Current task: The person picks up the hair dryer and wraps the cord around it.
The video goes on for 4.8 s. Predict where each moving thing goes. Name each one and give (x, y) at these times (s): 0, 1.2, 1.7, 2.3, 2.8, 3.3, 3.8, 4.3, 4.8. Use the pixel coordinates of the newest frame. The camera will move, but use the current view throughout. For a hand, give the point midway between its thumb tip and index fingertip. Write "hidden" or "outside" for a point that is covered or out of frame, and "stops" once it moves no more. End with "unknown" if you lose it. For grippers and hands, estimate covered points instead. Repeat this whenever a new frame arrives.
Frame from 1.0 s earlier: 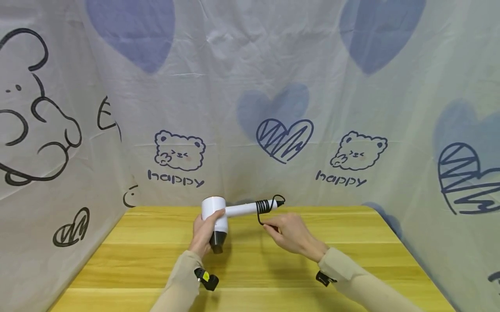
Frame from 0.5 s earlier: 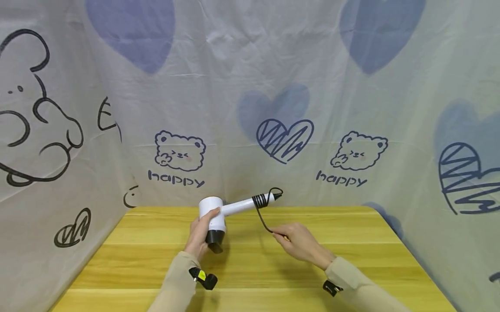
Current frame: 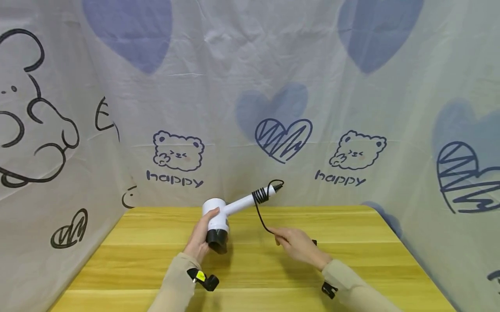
white hair dryer with black cord: (227, 211) (235, 214) (237, 218) (238, 226) (241, 228) (237, 223) (228, 218) (228, 213) (226, 211)
left hand: (218, 208) (228, 212) (230, 216) (233, 221) (235, 218) (228, 216) (219, 213) (219, 209) (217, 208)
right hand: (268, 228) (286, 214) (295, 207) (288, 194) (275, 189) (269, 193) (262, 207) (260, 218) (262, 226)

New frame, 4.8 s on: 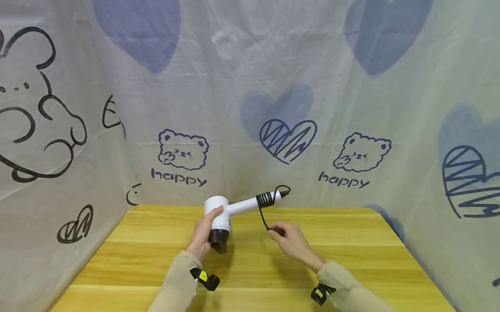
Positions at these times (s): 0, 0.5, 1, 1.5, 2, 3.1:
white hair dryer with black cord: (230, 211) (235, 212) (241, 214) (240, 219) (234, 227) (224, 231)
left hand: (221, 207) (227, 209) (234, 211) (233, 214) (228, 222) (219, 224)
right hand: (265, 226) (269, 220) (269, 212) (276, 202) (281, 208) (257, 229)

